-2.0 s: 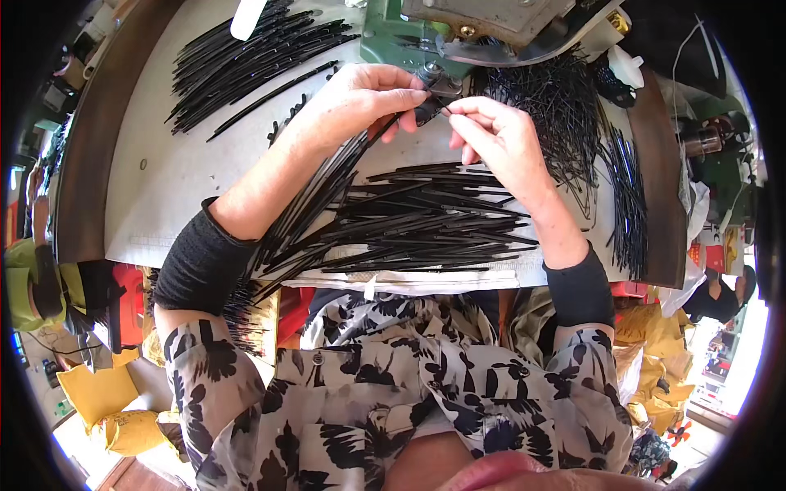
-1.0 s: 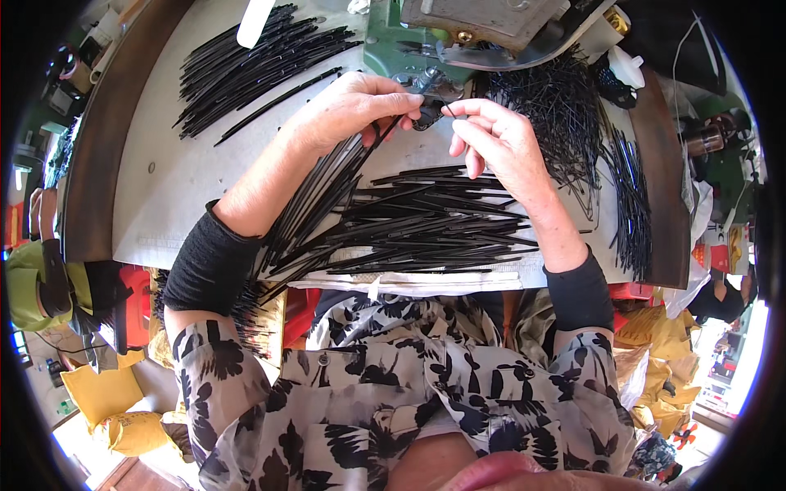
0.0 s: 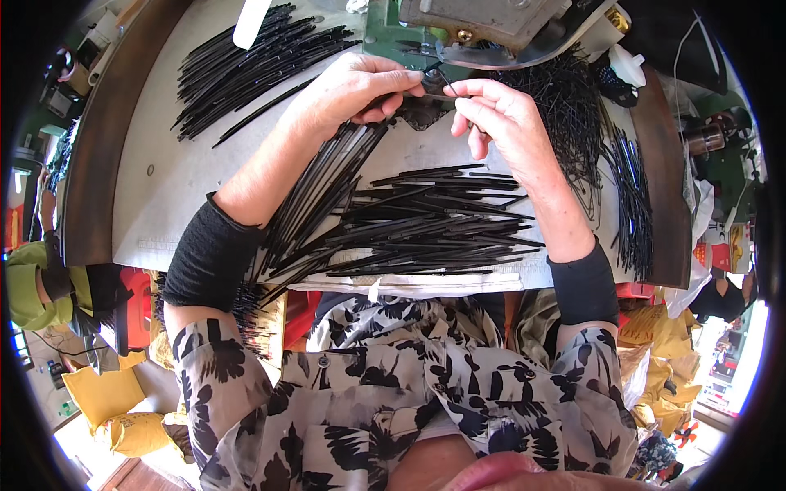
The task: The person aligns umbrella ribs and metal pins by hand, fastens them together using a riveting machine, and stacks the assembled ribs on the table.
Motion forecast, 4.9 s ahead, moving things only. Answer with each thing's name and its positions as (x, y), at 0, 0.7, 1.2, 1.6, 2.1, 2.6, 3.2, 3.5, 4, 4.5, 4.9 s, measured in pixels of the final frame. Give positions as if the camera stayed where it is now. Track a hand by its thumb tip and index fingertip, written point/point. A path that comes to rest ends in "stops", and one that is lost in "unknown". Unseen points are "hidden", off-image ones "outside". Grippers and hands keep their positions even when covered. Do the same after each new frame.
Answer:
short black umbrella strut: (391, 96) (456, 90) (469, 129) (472, 186) (472, 168) (474, 169) (476, 168) (434, 157) (453, 116) (457, 119) (459, 106)
thin hooked wire: (453, 91) hidden hidden (433, 95) (445, 98) (443, 97) (442, 97) (449, 98) hidden hidden hidden
black channel umbrella rib: hidden hidden (275, 101) (333, 105) (368, 117) (362, 118) (356, 122) (366, 125) (396, 115) (408, 118) (415, 108)
left hand: (421, 75)/(419, 97) (432, 80)/(431, 103) (311, 82)/(304, 80) (375, 87)/(366, 75) (411, 89)/(403, 78) (412, 85)/(408, 88) (413, 85)/(410, 100) (418, 92)/(415, 102) (422, 116)/(406, 133) (422, 122)/(413, 138) (432, 121)/(410, 132)
right hand: (464, 103)/(449, 93) (504, 86)/(487, 75) (510, 81)/(489, 74) (437, 117)/(417, 115) (449, 108)/(426, 105) (445, 108)/(423, 106) (446, 109)/(422, 111) (425, 150)/(406, 154) (473, 101)/(446, 99) (476, 114)/(449, 101) (480, 93)/(456, 86)

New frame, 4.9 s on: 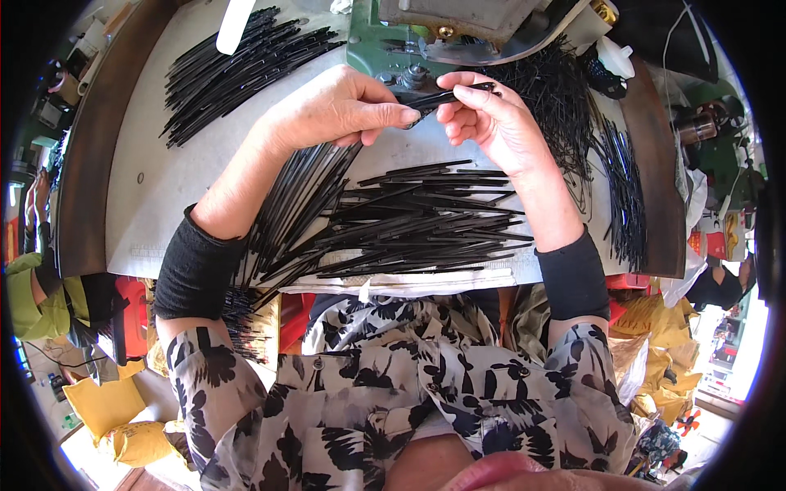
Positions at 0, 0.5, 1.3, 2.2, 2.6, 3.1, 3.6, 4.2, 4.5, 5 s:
short black umbrella strut: (445, 103) (430, 67) (430, 65) (470, 169) (471, 192) (467, 205) (465, 208) (441, 210) (434, 211) (440, 219)
black channel umbrella rib: (400, 107) (396, 67) (396, 63) (438, 127) (441, 154) (434, 156) (434, 158) (426, 156) (424, 160) (425, 163)
thin umbrella rib with hinge: hidden hidden hidden (314, 178) (308, 183) (307, 154) (328, 158) (347, 147) (347, 150) (350, 159)
left hand: (418, 119)/(397, 131) (388, 60)/(388, 77) (388, 55)/(382, 74) (356, 95)/(338, 88) (345, 107)/(337, 98) (373, 75)/(378, 84) (386, 78)/(398, 73) (403, 67)/(414, 61) (407, 66)/(418, 60) (408, 67)/(402, 85)
right hand: (466, 89)/(441, 83) (489, 72)/(473, 69) (485, 73)/(465, 68) (434, 129)/(426, 114) (429, 145)/(413, 133) (422, 136)/(404, 130) (421, 138)/(403, 127) (429, 115)/(410, 115) stops

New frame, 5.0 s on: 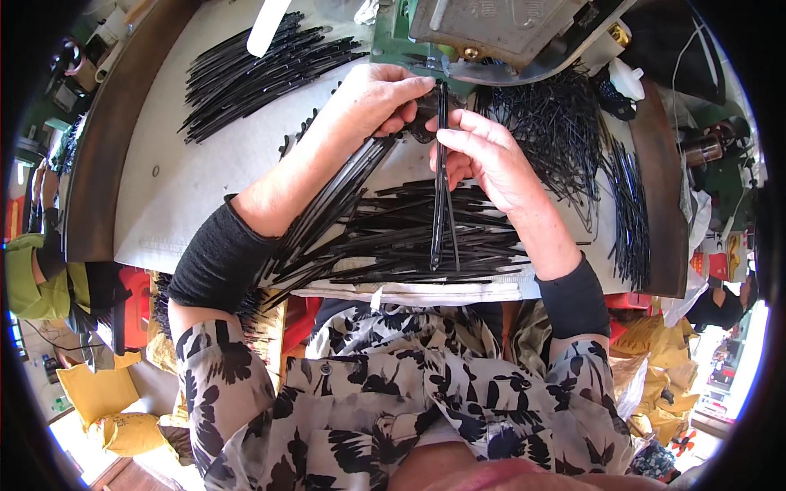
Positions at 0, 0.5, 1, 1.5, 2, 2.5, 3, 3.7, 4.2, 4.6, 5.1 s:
short black umbrella strut: (453, 231) (468, 222) (472, 215) (470, 215) (471, 214) (474, 203) (497, 195) hidden hidden hidden hidden
black channel umbrella rib: (441, 176) (454, 174) (473, 182) (470, 180) (470, 191) (477, 186) (473, 157) (634, 188) (635, 208) hidden hidden
thin umbrella rib with hinge: (368, 167) (367, 167) (400, 181) (397, 177) (412, 188) (428, 173) (461, 186) (632, 200) hidden hidden hidden
left hand: (431, 82)/(423, 98) (435, 79)/(429, 96) (439, 88)/(438, 108) (438, 88)/(432, 118) (448, 88)/(439, 114) (444, 91)/(441, 119) (431, 85)/(427, 102) (430, 108)/(427, 123) (427, 109)/(423, 122) stops
right hand: (448, 131)/(430, 132) (456, 128)/(439, 130) (452, 119)/(439, 122) (449, 117)/(438, 122) (452, 111)/(443, 117) (455, 108)/(449, 117) (449, 107)/(435, 126) (627, 183)/(635, 173) (630, 208)/(637, 208) (618, 202)/(640, 197) (625, 215)/(635, 199)

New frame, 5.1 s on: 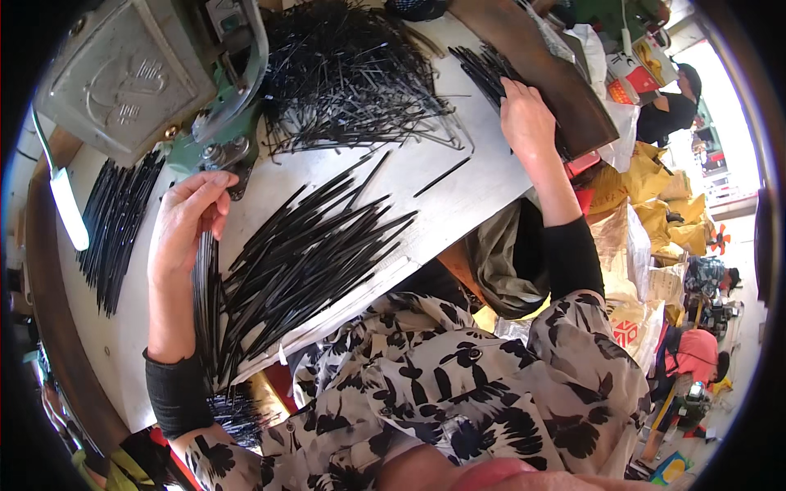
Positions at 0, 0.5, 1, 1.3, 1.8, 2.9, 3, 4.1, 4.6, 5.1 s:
short black umbrella strut: hidden hidden (315, 199) (333, 196) (329, 203) (292, 181) (293, 178) (229, 198) (219, 177) (219, 196)
thin hooked wire: hidden hidden hidden hidden (360, 133) (345, 138) (341, 138) (269, 160) (268, 161) (255, 165)
left hand: (219, 174)/(232, 182) (255, 187)/(260, 187) (328, 182)/(321, 172) (331, 196)/(321, 191) (326, 198)/(321, 194) (299, 166)/(294, 162) (297, 168)/(293, 164) (230, 197)/(235, 171) (225, 194)/(241, 182) (216, 177)/(237, 190)
right hand: (505, 102)/(506, 80) (506, 89)/(511, 64) (467, 139)/(468, 126) (436, 124)/(435, 117) (395, 121)/(394, 117) (375, 136)/(378, 127) (369, 139)/(374, 131) (283, 165)/(279, 164) (279, 161)/(271, 161) (265, 171)/(255, 166)

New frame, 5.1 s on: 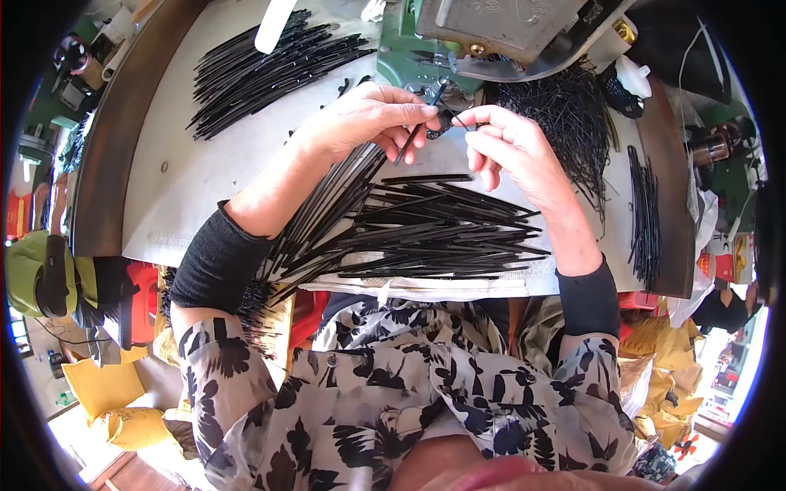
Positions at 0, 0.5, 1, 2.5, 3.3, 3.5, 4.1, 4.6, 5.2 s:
short black umbrella strut: (419, 124) (400, 117) (401, 102) (505, 134) (497, 168) (494, 177) (479, 182) (486, 177) (486, 174)
thin hooked wire: (464, 125) (468, 117) (463, 102) (482, 112) (476, 110) (469, 112) (450, 112) stops
black channel umbrella rib: hidden hidden hidden hidden (282, 91) (288, 89) (383, 144) (390, 139) (380, 138)
left hand: (434, 108)/(433, 131) (437, 99)/(436, 119) (433, 82)/(435, 103) (309, 84)/(304, 79) (299, 83)/(298, 73) (312, 77)/(310, 65) (434, 102)/(434, 84) (443, 96)/(439, 76) (440, 92)/(429, 107)
right hand: (474, 137)/(460, 126) (477, 130)/(462, 116) (474, 115)/(460, 103) (522, 92)/(503, 87) (487, 107)/(469, 115) (468, 122)/(453, 127) (451, 128)/(435, 121) (457, 121)/(441, 116) (457, 119)/(437, 115)

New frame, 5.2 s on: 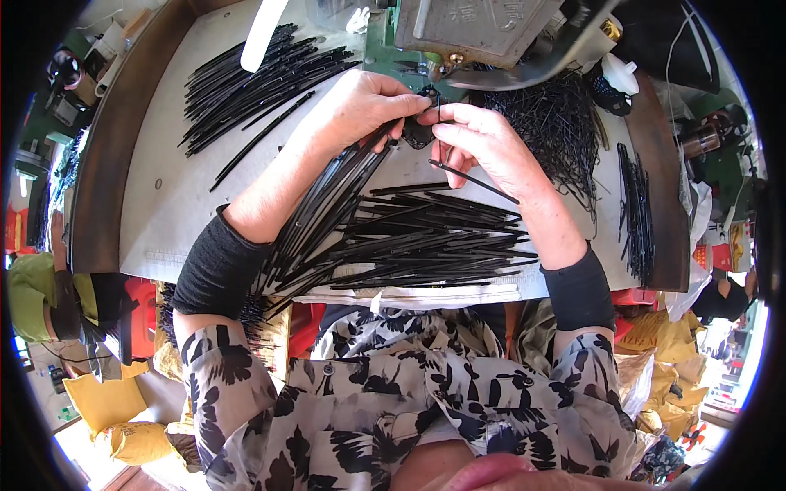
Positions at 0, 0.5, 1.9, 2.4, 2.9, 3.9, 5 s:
short black umbrella strut: (474, 180) (466, 182) (450, 120) (444, 93) (441, 90) (445, 91) (459, 152)
black channel umbrella rib: (368, 150) (367, 147) (402, 139) (407, 89) (406, 86) (409, 87) (412, 135)
left hand: (425, 101)/(415, 116) (425, 99)/(420, 114) (432, 139)/(424, 146) (399, 84)/(398, 101) (401, 81)/(403, 96) (403, 84)/(404, 97) (425, 125)/(415, 135)
right hand: (443, 128)/(424, 124) (436, 141)/(417, 138) (479, 111)/(457, 104) (495, 92)/(473, 89) (495, 90)/(477, 88) (495, 92)/(478, 90) (440, 145)/(442, 127)

